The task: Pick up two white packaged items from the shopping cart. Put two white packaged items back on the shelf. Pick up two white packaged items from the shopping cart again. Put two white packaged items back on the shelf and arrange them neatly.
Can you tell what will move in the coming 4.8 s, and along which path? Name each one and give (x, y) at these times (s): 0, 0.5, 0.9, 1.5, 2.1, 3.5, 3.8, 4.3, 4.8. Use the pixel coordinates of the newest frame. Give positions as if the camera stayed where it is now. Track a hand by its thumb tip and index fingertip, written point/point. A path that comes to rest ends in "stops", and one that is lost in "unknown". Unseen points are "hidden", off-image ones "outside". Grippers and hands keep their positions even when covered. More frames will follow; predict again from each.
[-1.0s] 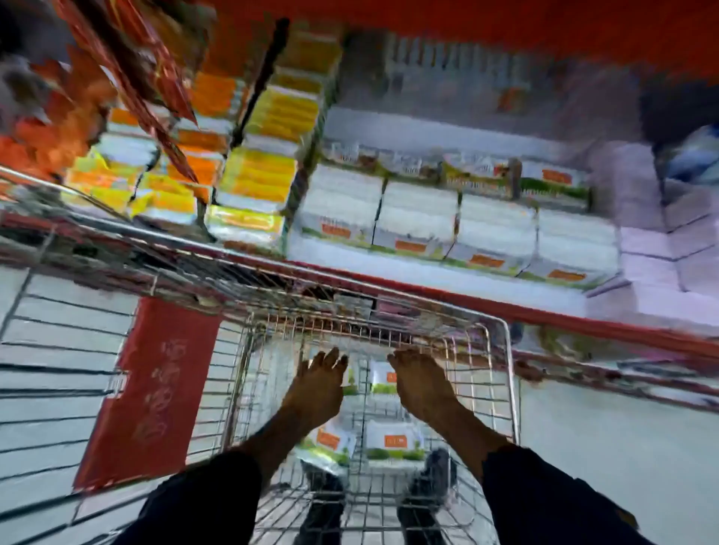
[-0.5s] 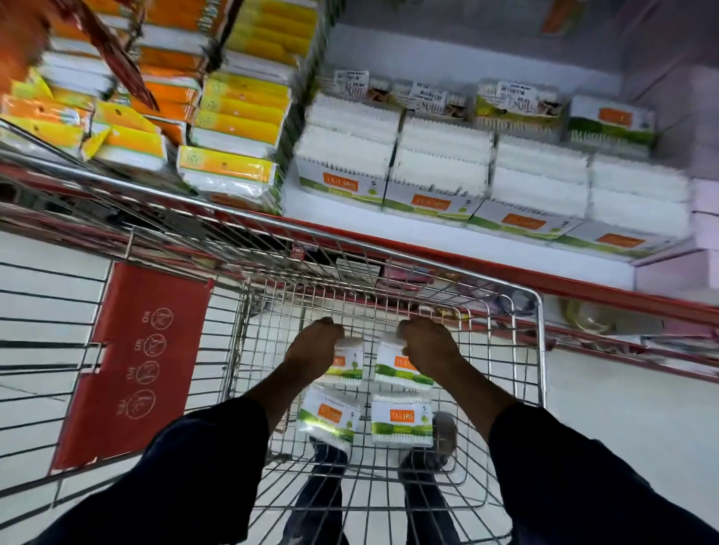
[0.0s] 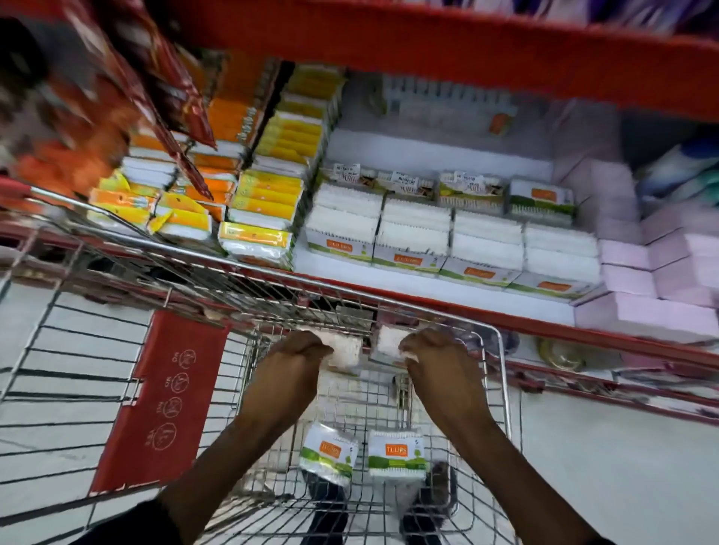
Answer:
white cotton swab pack: (337, 351) (335, 246) (340, 253) (339, 256) (333, 256) stops
white cotton swab pack: (395, 345) (410, 250) (396, 262) (395, 265) (405, 269) stops
white cotton swab pack: (329, 453) (329, 453) (329, 453) (329, 453) (329, 453) (386, 354) (489, 305) (529, 283) (504, 285)
white cotton swab pack: (397, 454) (397, 454) (397, 454) (397, 454) (397, 454) (472, 337) (586, 305) (611, 298) (572, 296)
left hand: (307, 371)/(327, 354) (307, 267)/(326, 247) (314, 266)/(333, 252) (312, 271)/(335, 254) (339, 374)/(344, 323) (363, 368)/(377, 355) (458, 328)/(475, 309) (502, 300)/(523, 287) (484, 298)/(507, 285)
right hand: (421, 376)/(402, 352) (432, 280)/(418, 259) (422, 285)/(403, 264) (416, 290)/(397, 268) (400, 365)/(397, 318) (500, 377)/(485, 349) (612, 350)/(597, 308) (634, 328)/(618, 300) (591, 321)/(573, 295)

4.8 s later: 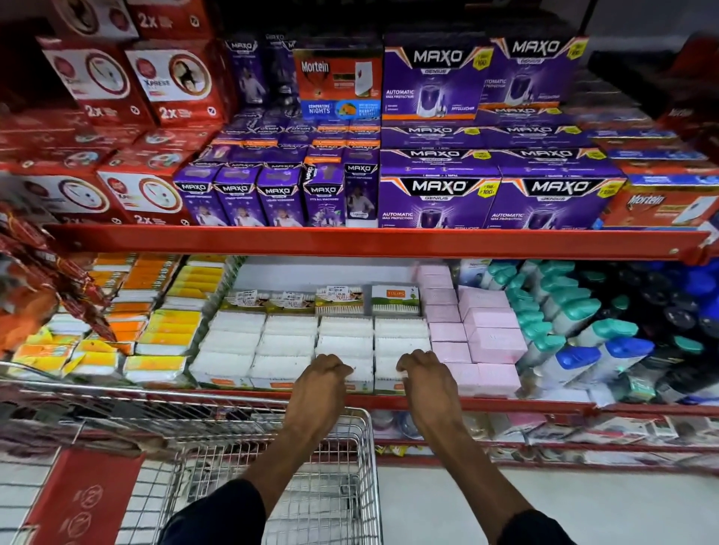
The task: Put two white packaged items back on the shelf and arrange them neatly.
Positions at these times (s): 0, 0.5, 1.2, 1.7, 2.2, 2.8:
left hand: (332, 387)/(350, 372) (332, 389)/(350, 369) (321, 395)/(334, 371) (215, 393)/(227, 370) (228, 392)/(232, 364) (265, 406)/(261, 365)
right hand: (418, 391)/(400, 372) (404, 389)/(390, 369) (389, 379)/(380, 359) (293, 396)/(268, 373) (261, 385)/(264, 357) (283, 395)/(295, 354)

